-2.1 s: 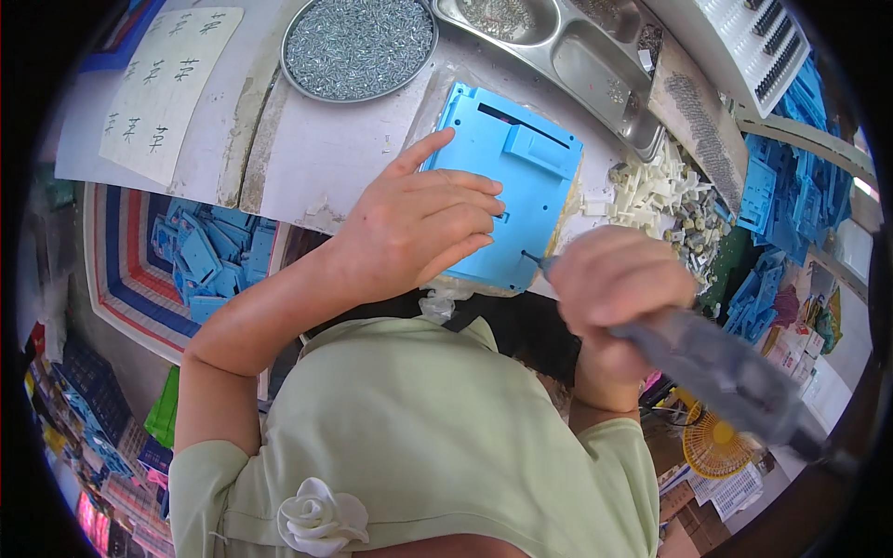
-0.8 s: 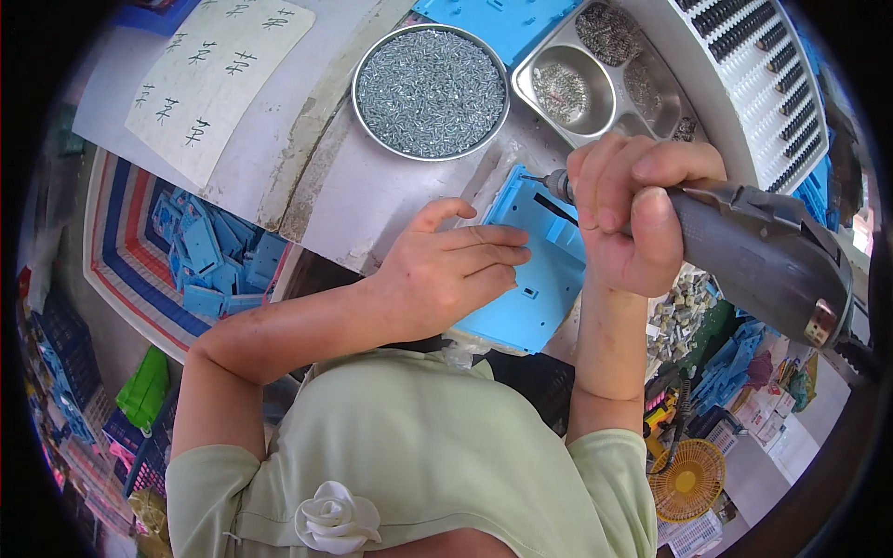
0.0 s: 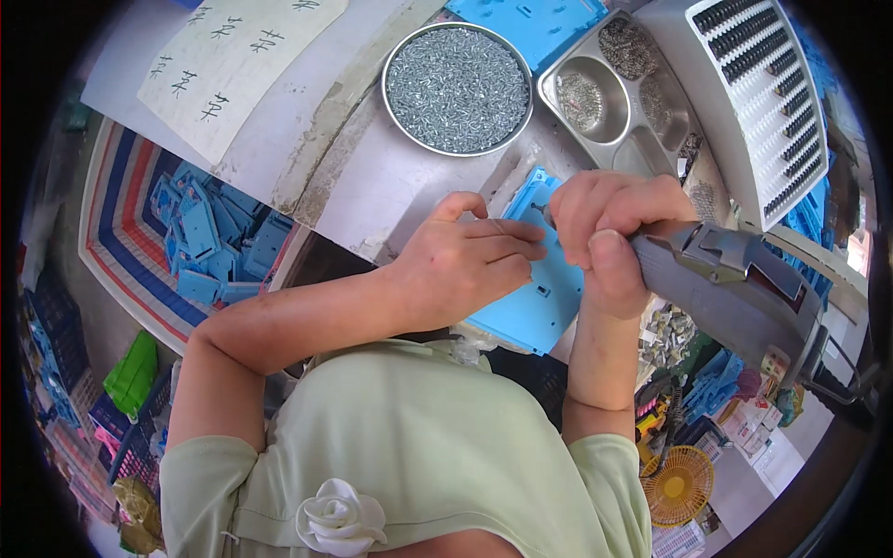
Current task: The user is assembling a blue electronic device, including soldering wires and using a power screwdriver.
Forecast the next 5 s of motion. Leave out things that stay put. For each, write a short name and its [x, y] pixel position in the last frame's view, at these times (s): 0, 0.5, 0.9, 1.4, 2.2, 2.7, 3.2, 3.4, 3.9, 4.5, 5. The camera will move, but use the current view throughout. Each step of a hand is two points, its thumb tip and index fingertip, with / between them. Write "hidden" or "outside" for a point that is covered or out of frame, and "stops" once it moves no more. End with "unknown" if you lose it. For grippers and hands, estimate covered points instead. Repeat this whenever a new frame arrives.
grey power screwdriver: [712, 279] [721, 408] [693, 403] [621, 423] [655, 467] [572, 476] [707, 408] [716, 387] [698, 432] [757, 408] [739, 450]
closed blue plastic device: [541, 268] [541, 268] [541, 268] [541, 268] [541, 268] [541, 268] [546, 264] [541, 264] [530, 268] [219, 222] [516, 268]
left hand: [514, 273]/[506, 276] [508, 272]/[512, 263] [491, 208]/[480, 183] [453, 104]/[444, 95] [469, 308]/[480, 300] [413, 257]/[455, 218] [523, 296]/[551, 286] [519, 296]/[550, 288] [562, 222]/[594, 200] [177, 231]/[161, 217] [551, 228]/[578, 204]
right hand: [578, 232]/[605, 226] [680, 468]/[687, 378] [652, 440]/[661, 356] [475, 353]/[506, 341] [600, 502]/[617, 423] [456, 419]/[486, 399] [689, 389]/[701, 358] [684, 341]/[693, 318] [665, 409]/[674, 381] [738, 399]/[744, 366] [720, 452]/[736, 413]

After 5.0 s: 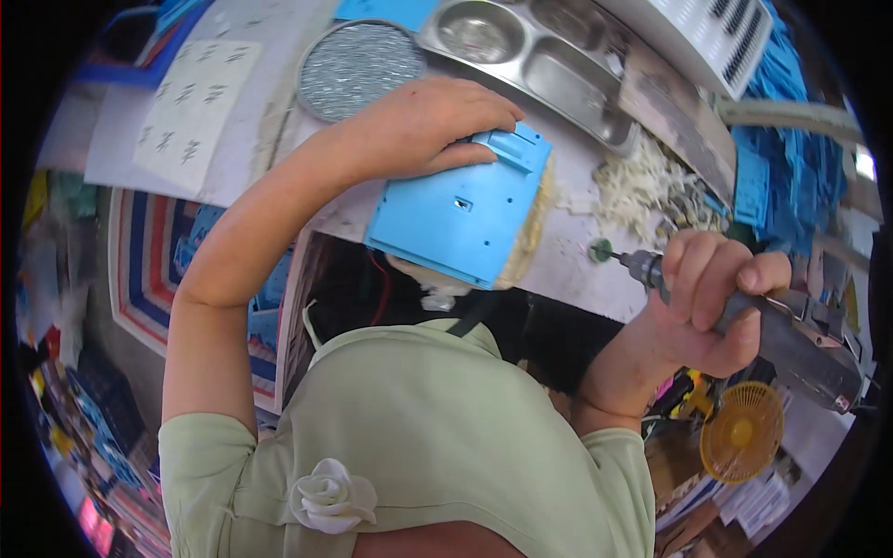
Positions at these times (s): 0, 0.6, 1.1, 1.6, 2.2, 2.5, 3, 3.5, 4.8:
grey power screwdriver: [779, 331] [739, 306] [709, 243] [693, 293] [784, 287] [785, 250] [785, 208] [780, 208] outside
closed blue plastic device: [460, 202] [478, 198] [471, 195] [471, 195] [458, 177] [205, 239] hidden hidden hidden
left hand: [482, 154]/[502, 124] [478, 167]/[509, 118] [477, 229]/[517, 156] [477, 229]/[517, 155] [431, 158]/[414, 120] [180, 254]/[177, 266] [144, 139]/[128, 131] unknown
right hand: [751, 341]/[753, 277] [702, 302]/[699, 240] [652, 204]/[645, 161] [633, 281]/[632, 236] [758, 265]/[759, 201] [743, 223]/[739, 182] [734, 187]/[732, 153] [735, 184]/[731, 158] [596, 149]/[524, 126]

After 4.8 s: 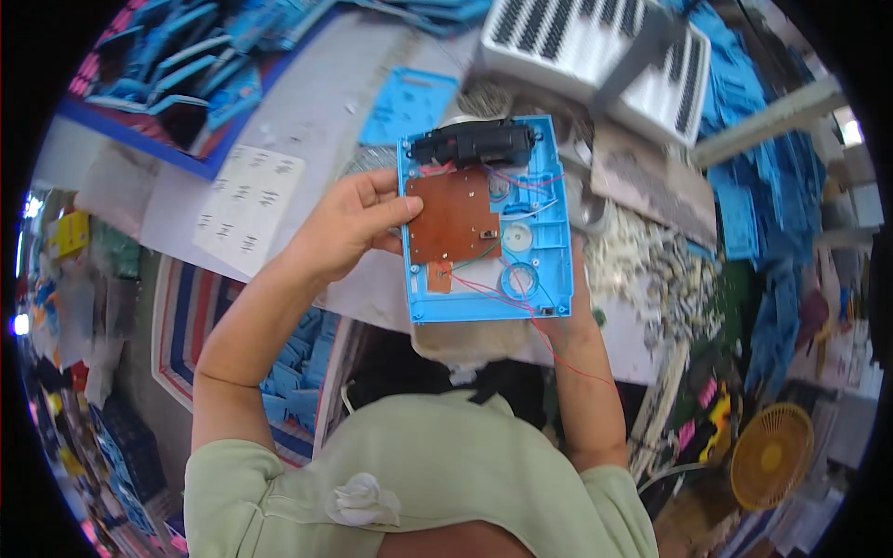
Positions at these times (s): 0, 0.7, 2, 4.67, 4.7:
open blue casing with circuit board: [484, 219] [467, 286] [484, 278] stops
left hand: [418, 199]/[436, 185] [424, 274]/[417, 231] [424, 387]/[413, 381] [421, 353]/[433, 335] [420, 354]/[433, 336]
right hand: [559, 233]/[505, 225] [514, 280]/[513, 265] [441, 353]/[444, 330] [564, 309]/[563, 290] [581, 296]/[579, 278]

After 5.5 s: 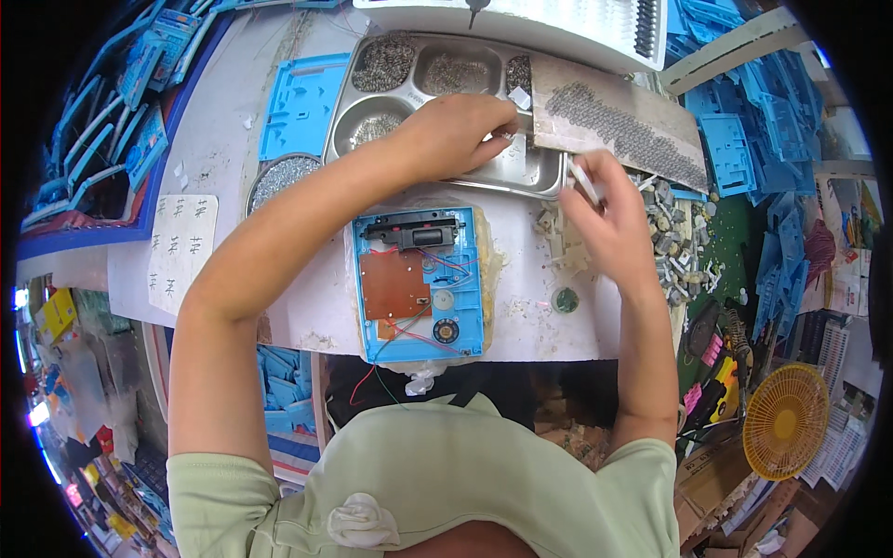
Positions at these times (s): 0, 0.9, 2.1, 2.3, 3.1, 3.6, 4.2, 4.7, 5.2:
white plastic lever piece: [583, 181] [492, 164] [449, 346] [446, 366] [535, 337] [556, 313] [515, 313] [452, 299] [450, 299]
left hand: [504, 143]/[503, 127] [424, 143]/[393, 158] [409, 323]/[433, 341] [423, 345]/[434, 372] [465, 280]/[452, 276] [463, 298]/[456, 287] [451, 284]/[444, 275] [430, 284]/[423, 279] [418, 289]/[418, 282]
right hand: [563, 185]/[568, 174] [487, 186]/[496, 146] [461, 359]/[448, 329] [468, 375]/[448, 352] [539, 354]/[535, 322] [554, 334]/[562, 301] [524, 326]/[530, 304] [475, 312]/[470, 291] [469, 318]/[461, 294]

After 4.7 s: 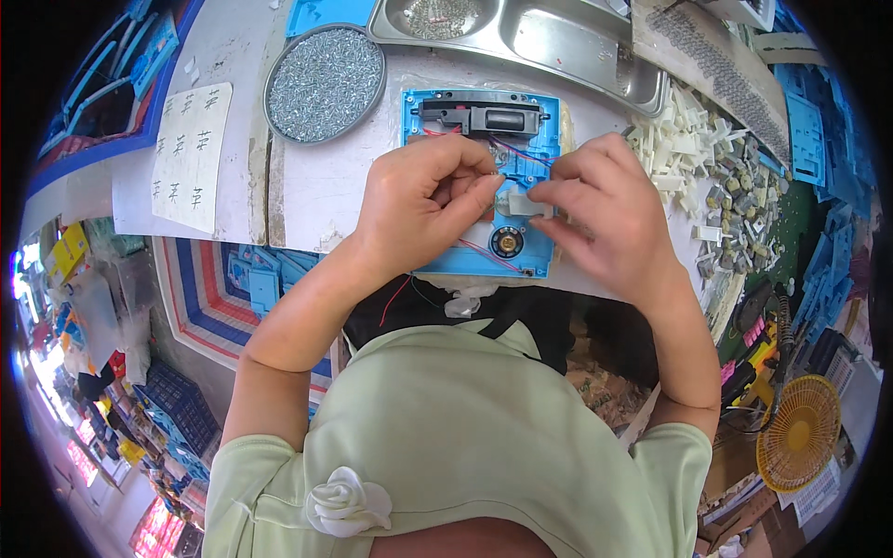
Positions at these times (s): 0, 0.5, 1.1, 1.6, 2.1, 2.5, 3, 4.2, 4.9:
small grey motor: hidden hidden [707, 201] [677, 231] [709, 240] [669, 238] [647, 232] [573, 276] [583, 247]
left hand: [495, 182]/[487, 175] [476, 188]/[478, 179] [568, 190]/[588, 158] [645, 254]/[668, 249] [707, 95]/[693, 78] [737, 103]/[734, 91] [547, 251]/[561, 240] [535, 271]/[542, 254] [491, 197]/[512, 176]
right hand: [544, 226]/[546, 198] [534, 233]/[532, 201] [699, 214]/[712, 211] [670, 250]/[669, 201] [699, 258]/[713, 218] [663, 257]/[675, 225] [651, 247]/[650, 208] [558, 286]/[574, 251] [590, 261]/[600, 241]

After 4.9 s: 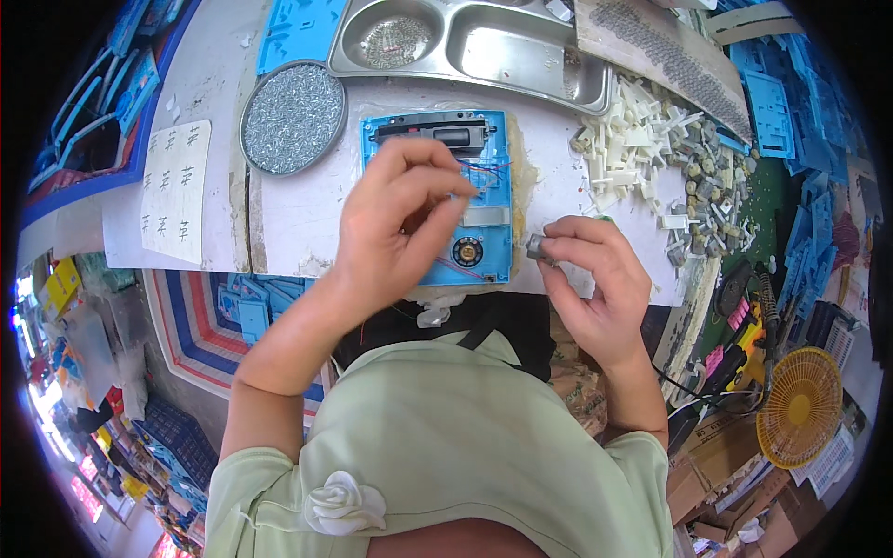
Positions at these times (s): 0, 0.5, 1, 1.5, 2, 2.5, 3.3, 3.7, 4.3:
small grey motor: [539, 248] [586, 204] [492, 176] stops
left hand: [447, 211]/[463, 190] [464, 212]/[465, 201] [406, 205]/[405, 199] [447, 237]/[442, 224] [377, 207]/[371, 200] [455, 179]/[465, 154] [473, 173]/[480, 162] stops
right hand: [549, 261]/[552, 240] [581, 225]/[586, 187] [508, 190]/[500, 163] [460, 185]/[438, 166] [472, 174]/[468, 162] [480, 176]/[480, 160] [632, 220]/[643, 213] [776, 341]/[765, 336] [700, 343]/[712, 318]

